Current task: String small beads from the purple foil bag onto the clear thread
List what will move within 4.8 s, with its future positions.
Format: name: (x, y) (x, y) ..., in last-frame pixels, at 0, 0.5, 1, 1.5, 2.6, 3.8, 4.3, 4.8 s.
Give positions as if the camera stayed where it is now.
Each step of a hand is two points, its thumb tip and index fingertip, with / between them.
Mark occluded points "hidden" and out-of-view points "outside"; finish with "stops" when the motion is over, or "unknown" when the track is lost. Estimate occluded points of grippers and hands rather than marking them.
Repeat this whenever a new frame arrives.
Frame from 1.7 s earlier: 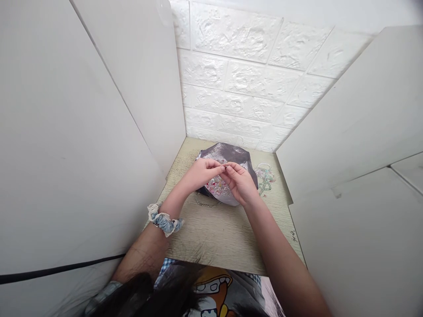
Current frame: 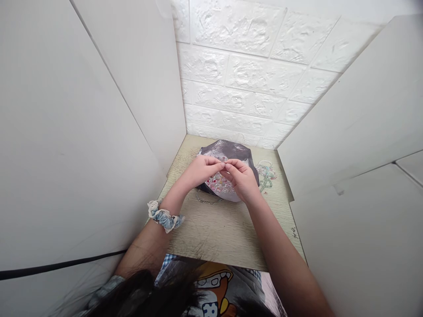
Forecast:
left hand: (227, 165)/(224, 174) (228, 164)/(219, 176) (229, 168)/(229, 175) (221, 162)/(219, 167) (227, 166)/(228, 170) (227, 165)/(228, 169) (227, 166)/(229, 170) (228, 165)/(226, 174)
right hand: (227, 165)/(226, 165) (227, 168)/(226, 169) (236, 163)/(234, 165) (239, 176)/(237, 183) (231, 164)/(230, 164) (229, 165)/(229, 162) (227, 166)/(227, 163) (227, 166)/(224, 168)

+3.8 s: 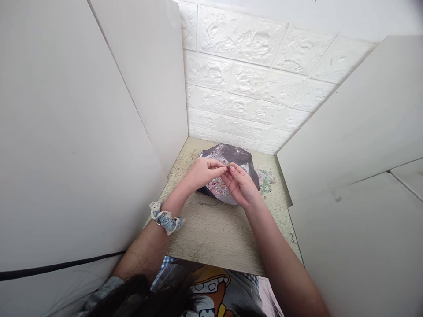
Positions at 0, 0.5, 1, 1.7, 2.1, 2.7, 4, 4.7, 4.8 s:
clear beading thread: (227, 167) (226, 168) (226, 169) (238, 171) (243, 171) (235, 174) (228, 172) stops
left hand: (228, 169)/(229, 172) (228, 169)/(230, 173) (229, 169)/(227, 177) (229, 176)/(227, 183) (223, 176)/(222, 182) (211, 166)/(209, 181) (231, 171)/(234, 172) (227, 171)/(231, 173) (228, 167)/(234, 164)
right hand: (230, 168)/(231, 166) (229, 169)/(229, 166) (229, 169)/(226, 171) (257, 159)/(255, 161) (298, 165)/(299, 164) (297, 160)/(297, 163) (229, 177)/(225, 178) (240, 171)/(236, 172) (234, 174)/(231, 175)

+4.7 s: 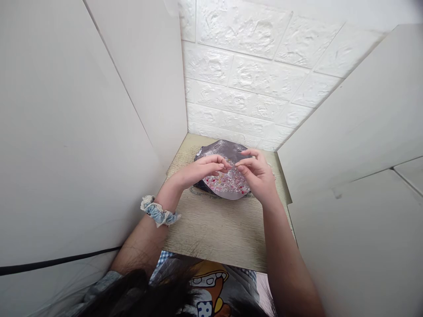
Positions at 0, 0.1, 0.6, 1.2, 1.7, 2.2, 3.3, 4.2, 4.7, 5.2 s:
clear beading thread: (232, 166) (229, 166) (229, 167) (219, 155) (213, 153) (208, 149) (211, 159) (208, 159) (206, 157) (204, 158)
left hand: (226, 167)/(229, 169) (226, 163)/(232, 160) (231, 171)/(231, 173) (219, 155)/(220, 158) (215, 153)/(213, 157) (209, 149)/(209, 155) (212, 160)/(210, 168) (207, 160)/(206, 166) (204, 159)/(203, 165) (204, 159)/(203, 164)
right hand: (239, 167)/(235, 168) (233, 170)/(229, 171) (233, 168)/(230, 170) (242, 178)/(234, 177) (223, 177)/(220, 176) (220, 171)/(230, 164) (194, 188)/(198, 170) (203, 185)/(207, 177) (222, 175)/(226, 177) (198, 175)/(196, 165)

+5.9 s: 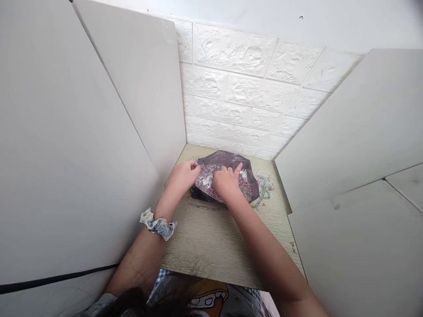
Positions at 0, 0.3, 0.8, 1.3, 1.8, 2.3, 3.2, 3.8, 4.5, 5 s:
right hand: (219, 178)/(216, 179) (210, 184)/(201, 172) (212, 179)/(205, 175) (207, 180)/(200, 176) (195, 185)/(193, 175) (213, 189)/(211, 176) (209, 183)/(203, 180) (201, 185)/(193, 180) (207, 184)/(204, 178) (216, 182)/(210, 175)

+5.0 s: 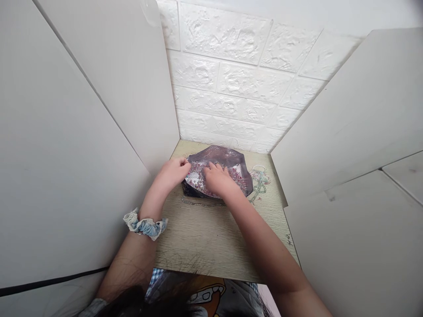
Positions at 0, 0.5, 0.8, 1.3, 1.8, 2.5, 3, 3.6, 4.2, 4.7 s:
clear beading thread: (190, 164) (191, 164) (190, 164) (191, 164) (193, 166) (199, 167) (205, 161) (212, 169) stops
left hand: (188, 167)/(186, 173) (188, 167)/(187, 173) (188, 167)/(186, 173) (188, 167)/(187, 173) (191, 168)/(191, 173) (200, 169)/(198, 175) (206, 163)/(205, 168) (211, 174)/(210, 181) (213, 170)/(215, 176) (214, 170)/(215, 175)
right hand: (210, 179)/(204, 171) (206, 184)/(194, 175) (216, 180)/(204, 172) (212, 182)/(201, 177) (209, 180)/(203, 185) (206, 176)/(202, 177) (213, 171)/(209, 172) (221, 169)/(222, 169) stops

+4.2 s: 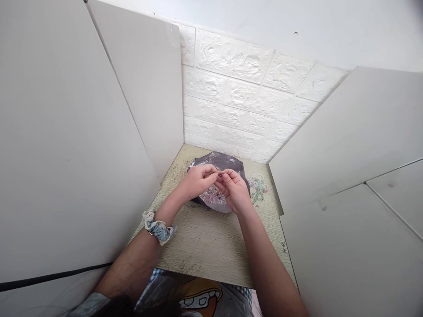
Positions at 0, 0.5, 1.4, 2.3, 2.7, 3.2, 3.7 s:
clear beading thread: (218, 173) (218, 173) (218, 173) (211, 166) (206, 164) (206, 162) (205, 166)
left hand: (217, 175)/(218, 181) (217, 175)/(217, 180) (219, 174)/(219, 181) (211, 166)/(213, 171) (205, 164)/(206, 168) (206, 163)/(206, 167) (204, 169)/(202, 172)
right hand: (224, 174)/(224, 175) (225, 173)/(225, 174) (221, 177)/(218, 176) (229, 173)/(226, 171) (222, 177)/(214, 176) (218, 176)/(212, 179) unknown

